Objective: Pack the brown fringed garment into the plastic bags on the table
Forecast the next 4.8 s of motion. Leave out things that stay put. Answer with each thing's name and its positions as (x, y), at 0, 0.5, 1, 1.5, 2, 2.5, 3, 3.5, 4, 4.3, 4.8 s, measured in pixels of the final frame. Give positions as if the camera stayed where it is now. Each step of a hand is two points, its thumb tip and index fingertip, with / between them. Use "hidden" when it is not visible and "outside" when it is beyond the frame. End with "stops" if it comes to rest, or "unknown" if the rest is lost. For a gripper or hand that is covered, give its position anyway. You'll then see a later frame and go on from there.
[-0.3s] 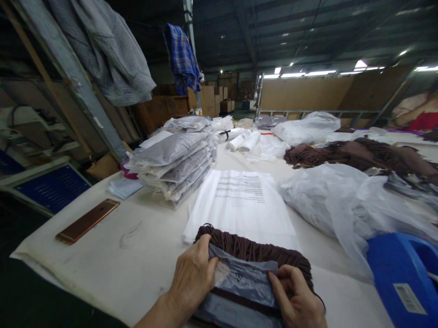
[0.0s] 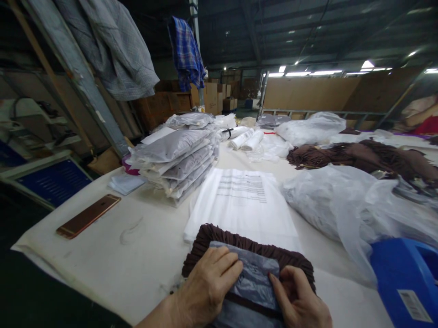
left hand: (230, 276)/(244, 270) (224, 272)/(236, 266) (228, 224)/(234, 221) (233, 233)/(235, 221) (236, 221)/(235, 219) (234, 213)/(237, 215) (243, 227)/(242, 214) (254, 238)/(252, 224) (254, 232)/(255, 224) (255, 229)/(255, 224) (253, 220)/(254, 221)
right hand: (273, 276)/(279, 281) (263, 286)/(259, 262) (261, 225)/(255, 221) (257, 219)/(256, 224) (257, 219)/(256, 225) (255, 228)/(254, 219) (258, 222)/(257, 224) (256, 218)/(256, 222) (254, 218)/(255, 222) (253, 219)/(258, 221) (259, 214)/(257, 218)

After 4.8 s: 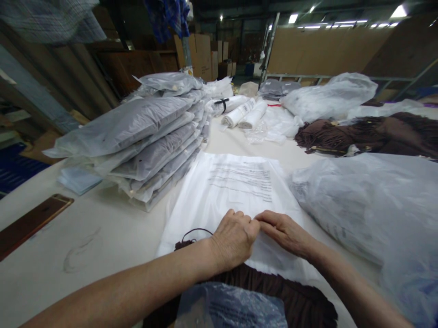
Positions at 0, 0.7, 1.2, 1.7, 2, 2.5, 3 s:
large frosted plastic bag with printed text: (237, 208) (246, 208) (242, 210) (248, 209) (244, 211) stops
left hand: (250, 233)/(252, 234) (193, 203)/(200, 207) (183, 214)/(182, 215) (180, 212)/(179, 209) (179, 220)/(179, 223) (182, 215)/(182, 221) (177, 218)/(176, 222)
right hand: (259, 226)/(256, 230) (309, 251)/(292, 244) (323, 261)/(323, 252) (325, 267)/(326, 256) (325, 270)/(325, 257) (340, 270)/(338, 258) (324, 272)/(327, 262)

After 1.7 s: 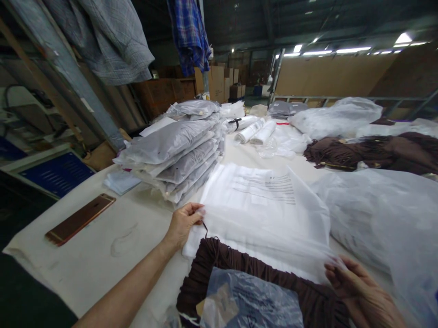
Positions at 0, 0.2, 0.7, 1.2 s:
left hand: (205, 212)/(203, 210) (204, 219)/(203, 222) (209, 213)/(208, 219) (205, 215)/(202, 220)
right hand: (334, 266)/(336, 259) (333, 267)/(335, 261) (347, 268)/(347, 261) (332, 267)/(336, 264)

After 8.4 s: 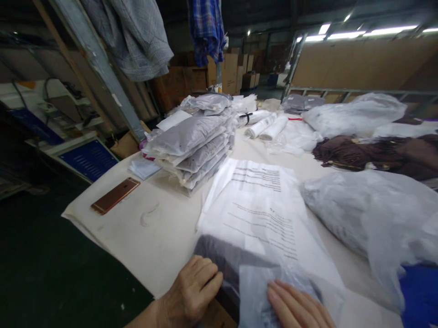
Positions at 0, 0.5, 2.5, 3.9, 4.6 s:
small clear plastic bag: hidden hidden (250, 262) (250, 248) (255, 246)
brown fringed garment: (250, 290) (251, 307) (254, 298) (256, 270) (259, 268)
large frosted plastic bag with printed text: (261, 244) (262, 250) (262, 259) (262, 244) (262, 244)
left hand: (214, 282)/(223, 280) (217, 262)/(219, 270) (196, 296)/(212, 288) (211, 238)/(211, 241) (214, 245)/(221, 255)

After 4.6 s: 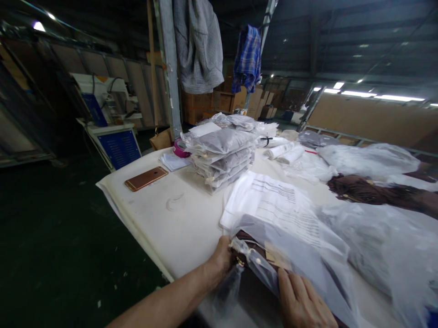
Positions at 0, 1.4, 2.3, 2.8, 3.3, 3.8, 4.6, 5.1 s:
small clear plastic bag: (284, 244) (274, 233) (276, 227) (282, 226) (279, 225) (278, 225) hidden hidden
brown fringed garment: (287, 264) (271, 248) (269, 240) (272, 237) (269, 235) stops
large frosted plastic bag with printed text: (291, 243) (270, 235) (270, 235) (273, 233) (270, 231) (268, 231) (264, 232) (265, 234)
left hand: (244, 236)/(249, 247) (262, 279)/(262, 275) (277, 255)/(276, 254) (278, 254)/(275, 251) (277, 257)/(274, 252) (276, 256)/(272, 252) (312, 319)/(310, 312) (322, 305)/(318, 308)
right hand: (289, 285)/(280, 271) (338, 283)/(344, 273) (337, 309)/(326, 319) outside/(334, 322) (346, 314)/(340, 300) (342, 312)/(337, 295) (335, 307)/(326, 288) (336, 311)/(326, 290)

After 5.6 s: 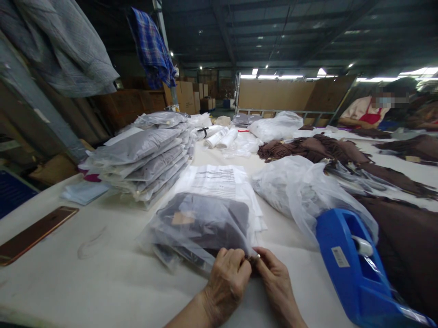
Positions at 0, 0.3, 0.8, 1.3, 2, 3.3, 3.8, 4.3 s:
left hand: (248, 264)/(246, 274) (252, 271)/(256, 270) (253, 273)/(256, 272) (253, 272)/(249, 273) (251, 279)/(249, 275) (241, 269)/(245, 256) (165, 255)/(164, 258) (173, 249)/(172, 252)
right hand: (253, 255)/(251, 251) (256, 254)/(253, 255) (259, 252)/(255, 256) (259, 257)/(256, 260) (259, 259)/(255, 261) unknown

